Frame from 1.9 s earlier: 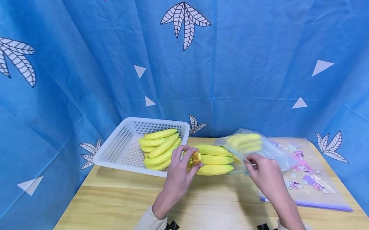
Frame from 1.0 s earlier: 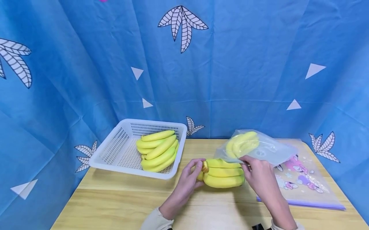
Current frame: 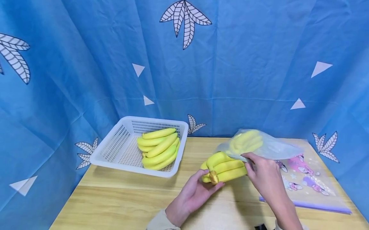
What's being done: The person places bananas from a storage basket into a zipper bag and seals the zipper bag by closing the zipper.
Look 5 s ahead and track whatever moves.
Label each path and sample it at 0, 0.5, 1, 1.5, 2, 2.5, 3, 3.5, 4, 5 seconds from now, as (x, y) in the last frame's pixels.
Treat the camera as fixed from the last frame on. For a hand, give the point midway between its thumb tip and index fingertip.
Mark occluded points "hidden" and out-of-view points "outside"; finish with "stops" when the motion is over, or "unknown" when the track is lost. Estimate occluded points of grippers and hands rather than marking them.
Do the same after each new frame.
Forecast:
yellow banana bunch: (226, 168) (224, 165) (229, 163) (240, 163) (240, 162) (242, 161) (253, 163) (256, 161) (259, 167) (264, 169)
clear bag with green zipper: (259, 148) (259, 153) (260, 159) (263, 158) (265, 157) (262, 156) (262, 159) (262, 159) (265, 158) (269, 158)
left hand: (208, 169) (207, 169) (213, 168) (224, 171) (224, 167) (226, 166) (237, 169) (233, 162) (240, 168) (247, 175)
right hand: (242, 160) (248, 174) (244, 182) (248, 178) (250, 178) (255, 181) (262, 188) (263, 188) (269, 186) (286, 184)

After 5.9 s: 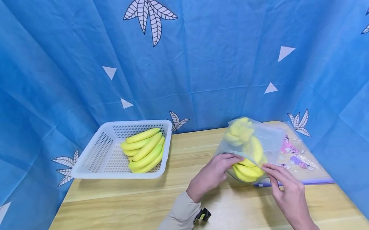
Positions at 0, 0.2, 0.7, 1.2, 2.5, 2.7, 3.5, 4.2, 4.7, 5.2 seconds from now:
yellow banana bunch: (250, 161) (251, 159) (253, 149) (254, 145) (255, 145) (250, 147) (233, 153) stops
clear bag with green zipper: (253, 147) (254, 147) (251, 148) (248, 148) (247, 149) (247, 149) (244, 148) (242, 143) (240, 142) (239, 144)
left hand: (234, 164) (234, 161) (236, 156) (234, 147) (231, 142) unknown
right hand: (265, 170) (263, 170) (261, 174) (255, 176) (261, 185) (259, 186) (256, 179) (237, 168) (231, 168) (228, 173)

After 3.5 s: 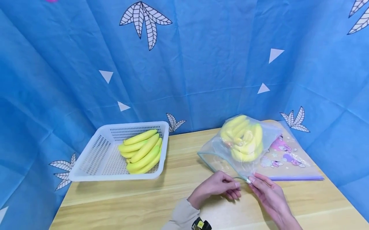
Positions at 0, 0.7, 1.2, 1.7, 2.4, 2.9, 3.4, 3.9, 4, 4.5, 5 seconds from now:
clear bag with green zipper: (239, 147) (237, 142) (236, 141) (235, 143) (230, 152) (229, 155) (226, 153) stops
left hand: (238, 186) (223, 166) (221, 167) (210, 161) (191, 146) (183, 136) (180, 132) (193, 137) (195, 141) (163, 168) (156, 176)
right hand: (251, 176) (232, 167) (227, 167) (223, 172) (214, 186) (211, 192) (203, 186) (212, 185) (216, 183) (239, 168) (261, 169)

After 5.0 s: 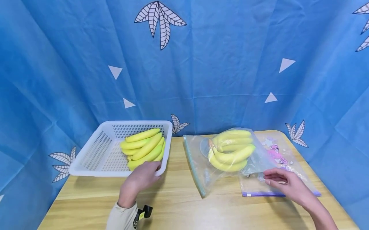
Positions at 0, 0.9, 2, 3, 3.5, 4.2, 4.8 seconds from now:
white plastic basket: (123, 148) (128, 148) (128, 148) (128, 149) (128, 149) (129, 151) (130, 152)
cartoon-printed bag with purple zipper: (278, 163) (275, 166) (283, 162) (258, 148) (246, 147) (269, 132) (267, 132)
left hand: (157, 176) (166, 170) (162, 171) (162, 172) (163, 171) (158, 179) (169, 181)
right hand: (263, 178) (282, 195) (318, 172) (259, 164) (257, 159) (297, 128) (287, 133)

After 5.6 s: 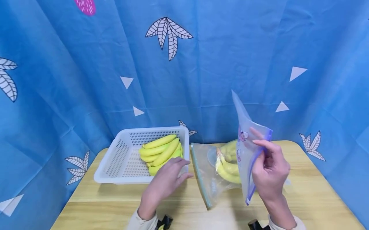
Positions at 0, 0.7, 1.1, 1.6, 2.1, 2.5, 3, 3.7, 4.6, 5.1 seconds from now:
cartoon-printed bag with purple zipper: (248, 144) (241, 145) (240, 143) (247, 146) (244, 139) (237, 134) (232, 138) (242, 144) (252, 153) (249, 152)
left hand: (192, 172) (235, 166) (234, 162) (225, 156) (210, 146) (213, 145) (201, 142) (214, 148) (226, 148) (226, 150)
right hand: (260, 147) (245, 142) (237, 143) (243, 141) (236, 147) (235, 149) (259, 145) (271, 140) (278, 137) (271, 136)

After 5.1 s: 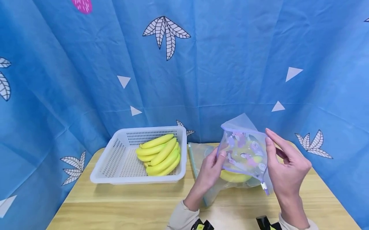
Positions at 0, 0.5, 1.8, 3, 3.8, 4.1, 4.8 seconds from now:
cartoon-printed bag with purple zipper: (246, 151) (246, 147) (249, 141) (255, 143) (259, 149) stops
yellow banana bunch: (163, 157) (163, 157) (163, 157) (160, 162) (157, 167) (152, 164) (154, 153)
left hand: (224, 149) (216, 146) (167, 152) (156, 164) (149, 162) (145, 157) (140, 149)
right hand: (268, 135) (270, 136) (260, 117) (266, 122) (270, 133) (270, 133) (274, 134)

